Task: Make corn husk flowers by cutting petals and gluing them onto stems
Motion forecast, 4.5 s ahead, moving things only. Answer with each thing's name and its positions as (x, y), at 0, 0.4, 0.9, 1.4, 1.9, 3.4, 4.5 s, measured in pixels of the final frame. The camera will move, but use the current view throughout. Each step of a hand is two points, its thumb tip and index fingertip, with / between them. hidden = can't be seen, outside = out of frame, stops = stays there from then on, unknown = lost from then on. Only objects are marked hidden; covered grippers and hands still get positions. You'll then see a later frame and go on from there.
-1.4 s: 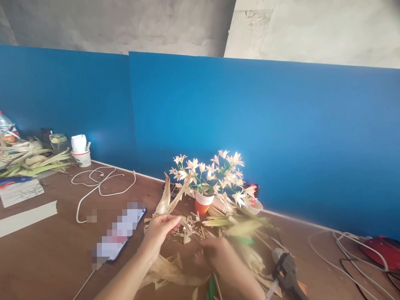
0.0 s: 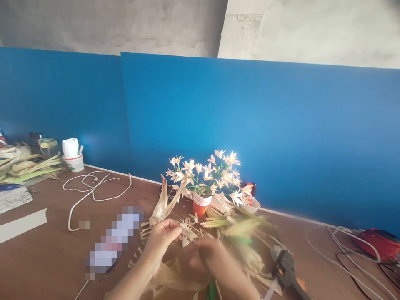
scissors: (194, 241) (193, 240) (198, 238) (211, 230) (209, 238) (196, 244) (199, 249)
small corn husk petal strip: (186, 229) (186, 231) (181, 224) (191, 235) (191, 238) (192, 235) (178, 223)
left hand: (184, 228)/(180, 231) (184, 229)/(180, 233) (180, 221)/(174, 226) (188, 233)/(182, 236) (190, 236)/(186, 238) (190, 232)/(188, 237) (177, 219)/(174, 222)
right hand: (188, 264)/(188, 259) (187, 261)/(187, 261) (195, 263)/(193, 255) (198, 237)/(202, 229) (200, 243)/(201, 232) (189, 263)/(191, 257) (203, 272)/(208, 281)

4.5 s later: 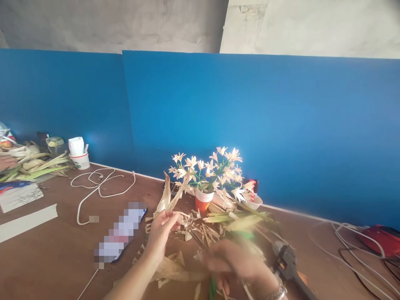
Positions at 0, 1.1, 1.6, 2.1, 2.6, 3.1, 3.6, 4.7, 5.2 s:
scissors: (201, 242) hidden hidden (239, 241) (214, 224) (212, 225) (201, 228) (198, 227) (198, 233)
fringed corn husk piece: hidden hidden hidden hidden (203, 229) (201, 228) (188, 216) stops
left hand: (180, 214)/(177, 217) (178, 228)/(188, 231) (192, 230)/(197, 230) (211, 226)/(214, 230) (194, 227)/(199, 228) (203, 229)/(200, 236) (191, 216)/(188, 219) (193, 223)/(188, 226) (191, 219)/(187, 221)
right hand: (206, 263)/(211, 272) (243, 254)/(246, 262) (246, 253)/(248, 262) (229, 241)/(236, 249) (206, 240)/(205, 232) (202, 235)/(204, 227) (195, 251)/(194, 245) (189, 248)/(196, 248) (192, 255)/(194, 250)

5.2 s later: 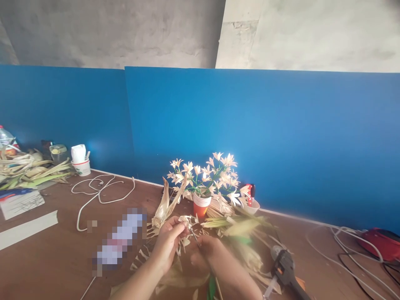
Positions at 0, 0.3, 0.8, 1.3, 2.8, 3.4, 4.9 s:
left hand: (188, 223)/(184, 225) (184, 218)/(180, 220) (181, 218)/(178, 217) (181, 220)/(179, 218) (183, 219)/(180, 221) (182, 214)/(183, 217) (186, 221)/(183, 226)
right hand: (189, 259)/(192, 255) (197, 261)/(199, 263) (200, 263)/(203, 268) (199, 263)/(201, 268) (203, 263)/(201, 268) (203, 261)/(199, 267) (202, 258)/(201, 264)

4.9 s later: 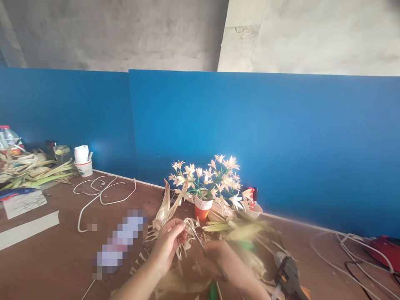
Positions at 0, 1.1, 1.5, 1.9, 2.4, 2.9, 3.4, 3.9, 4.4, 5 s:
left hand: (187, 224)/(184, 229) (187, 223)/(183, 220) (190, 225)/(185, 217) (189, 225)/(185, 217) (189, 224)/(186, 226) (192, 230)/(189, 236) (191, 232)/(189, 236) (191, 230)/(188, 239) (196, 235)/(190, 244) (191, 238)/(188, 245)
right hand: (203, 263)/(202, 269) (201, 264)/(199, 269) (201, 264)/(196, 265) (202, 262)/(199, 268) (201, 263)/(199, 268) (195, 264)/(195, 263) (190, 261)/(194, 262) (190, 261)/(195, 263) (190, 260)/(193, 262) (190, 262)/(196, 267)

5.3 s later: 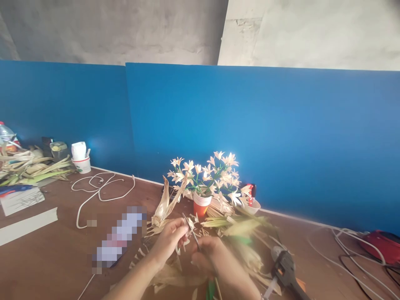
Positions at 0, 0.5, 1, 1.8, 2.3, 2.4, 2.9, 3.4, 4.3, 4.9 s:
scissors: (194, 237) (194, 236) (197, 233) (194, 233) (195, 229) (195, 229) (195, 228) (192, 231) stops
left hand: (190, 227)/(187, 237) (191, 232)/(187, 239) (189, 223)/(185, 231) (189, 224)/(184, 232) (194, 227)/(189, 238) (194, 229)/(189, 239) (192, 228)/(188, 236) (186, 224)/(182, 232) (182, 219)/(180, 228) (185, 220)/(181, 230)
right hand: (189, 255)/(193, 259) (188, 255)/(191, 257) (190, 252)/(194, 253) (192, 249)/(191, 252) (187, 242)/(188, 249) (187, 241)/(188, 248) (188, 241)/(188, 247) (185, 248)/(188, 252) (182, 250)/(186, 256) (184, 249)/(187, 256)

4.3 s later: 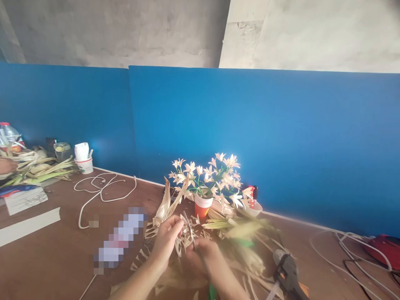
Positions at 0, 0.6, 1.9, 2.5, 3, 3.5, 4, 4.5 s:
scissors: (191, 235) (192, 235) (197, 238) (218, 251) (216, 251) (220, 252) (215, 246) (222, 228)
small corn husk flower: hidden hidden hidden hidden hidden hidden (189, 231) (204, 230)
left hand: (184, 220)/(182, 230) (187, 221)/(183, 232) (187, 223)/(183, 231) (193, 262)/(192, 269) (199, 241)/(207, 242) (179, 227)/(187, 230) (184, 232)/(188, 233) (211, 239)/(201, 242)
right hand: (184, 252)/(187, 258) (185, 251)/(188, 258) (191, 254)/(194, 260) (225, 261)/(219, 259) (226, 263)/(213, 248) (230, 263)/(222, 260) (212, 254)/(212, 257) (210, 232)/(212, 224)

